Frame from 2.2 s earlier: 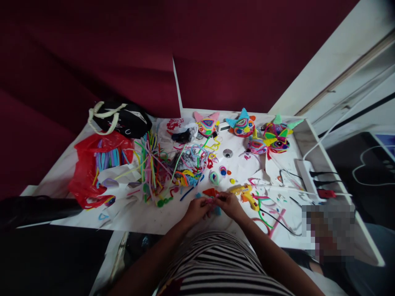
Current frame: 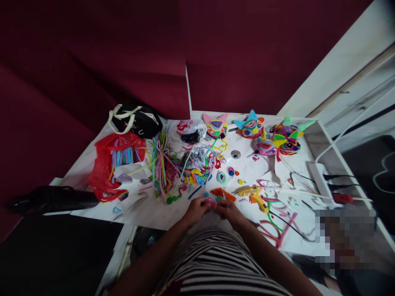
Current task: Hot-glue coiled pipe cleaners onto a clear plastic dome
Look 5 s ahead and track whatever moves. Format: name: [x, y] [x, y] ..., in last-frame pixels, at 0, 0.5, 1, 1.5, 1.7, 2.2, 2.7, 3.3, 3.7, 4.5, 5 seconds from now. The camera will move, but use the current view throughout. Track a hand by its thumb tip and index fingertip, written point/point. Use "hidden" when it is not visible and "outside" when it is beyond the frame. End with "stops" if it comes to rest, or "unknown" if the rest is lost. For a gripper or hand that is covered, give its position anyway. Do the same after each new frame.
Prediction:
crumpled silver-grey plastic wrapper: [196, 159] [196, 159] [196, 159] [196, 157] [196, 157] [182, 156] [181, 157] [181, 161] stops
left hand: [212, 203]/[212, 202] [211, 206]/[210, 205] [202, 191]/[201, 189] [195, 156]/[191, 153] [194, 157]/[191, 153] [180, 149]/[177, 145] [182, 152]/[181, 145] [192, 147]/[190, 143] [193, 148]/[191, 145] [190, 148]/[189, 145] [193, 149]/[192, 146]
right hand: [212, 204]/[211, 204] [211, 206]/[210, 204] [214, 210]/[212, 209] [216, 212]/[216, 212] stops

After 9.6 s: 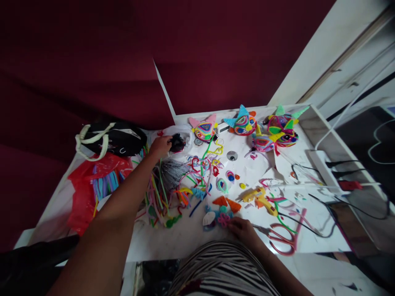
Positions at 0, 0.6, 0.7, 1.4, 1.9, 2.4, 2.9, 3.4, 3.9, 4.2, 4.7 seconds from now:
pink pipe-cleaner flower: [223, 220] [223, 223] [223, 222] [222, 222] [217, 227] [198, 229] hidden hidden hidden hidden hidden
left hand: [176, 142]/[174, 138] [220, 215]/[218, 208] [223, 216]/[222, 211] [223, 217]/[222, 214] [221, 223]/[219, 220] [203, 224]/[201, 218] [214, 221]/[211, 214] [211, 217]/[210, 212] [210, 217]/[208, 213] [207, 215]/[204, 211] [220, 214]/[219, 210]
right hand: [226, 224]/[226, 225] [226, 224]/[222, 222] [225, 223]/[222, 221] [225, 225]/[224, 224] [223, 231]/[223, 229] [229, 234]/[229, 227] [228, 234]/[228, 227] [227, 233]/[226, 225] [263, 208]/[264, 201] [286, 196]/[291, 191] [283, 194]/[286, 191]

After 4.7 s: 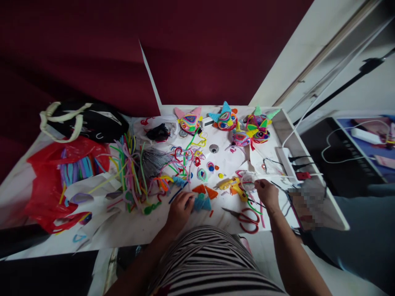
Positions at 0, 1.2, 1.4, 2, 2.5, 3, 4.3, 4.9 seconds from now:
clear plastic dome: [248, 181] [218, 197] [223, 193] [224, 195] [226, 186] [231, 156] [225, 164] [229, 192]
clear plastic dome: hidden [270, 167] [249, 175] [224, 192] [226, 184] [231, 155] [235, 155] [235, 155]
blue and purple pipe-cleaner eyes: hidden [187, 205] [187, 205] [187, 205] [187, 205] [188, 200] [177, 201] [177, 201]
blue pipe-cleaner triangles: [202, 202] hidden hidden hidden hidden [203, 203] [185, 188] [185, 188]
left hand: [196, 198]/[196, 196] [211, 188]/[214, 187] [215, 187]/[219, 185] [215, 185]/[225, 186] [215, 194]/[216, 190] [202, 221]/[203, 210] [210, 206]/[212, 198] [209, 204]/[210, 198]
right hand: [252, 183]/[255, 181] [276, 167]/[279, 165] [258, 173]/[258, 172] [230, 188]/[230, 186] [229, 181]/[228, 179] [229, 156]/[231, 150] [224, 165]/[225, 157] [227, 199]/[229, 180]

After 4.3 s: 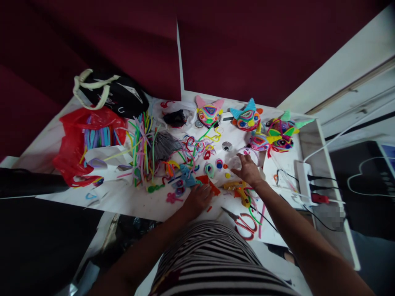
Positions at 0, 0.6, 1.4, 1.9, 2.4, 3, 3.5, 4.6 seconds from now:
clear plastic dome: [235, 164] [233, 193] [213, 199] [213, 206] [213, 212] [213, 216] [212, 217] [210, 229]
left hand: [210, 201]/[213, 194] [209, 199]/[211, 193] [211, 207]/[214, 195] [208, 209]/[213, 204] [206, 216]/[213, 210] [209, 224]/[218, 212] [208, 220]/[212, 201] [205, 240]/[216, 224]
right hand: [234, 165]/[237, 156] [229, 199]/[236, 181] [231, 218]/[229, 206] unknown

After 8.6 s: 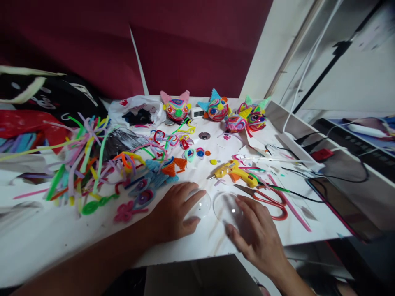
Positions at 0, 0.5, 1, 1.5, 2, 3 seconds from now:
left hand: [193, 215]/[205, 195] [196, 216]/[201, 190] [198, 215]/[201, 187] [202, 208]/[195, 185] [196, 212]/[196, 187] [192, 217]/[197, 192]
right hand: [232, 228]/[236, 201] [250, 232]/[247, 218] [273, 221]/[270, 218] [318, 226]/[308, 214] [231, 136]/[231, 131] [218, 144]/[218, 141]

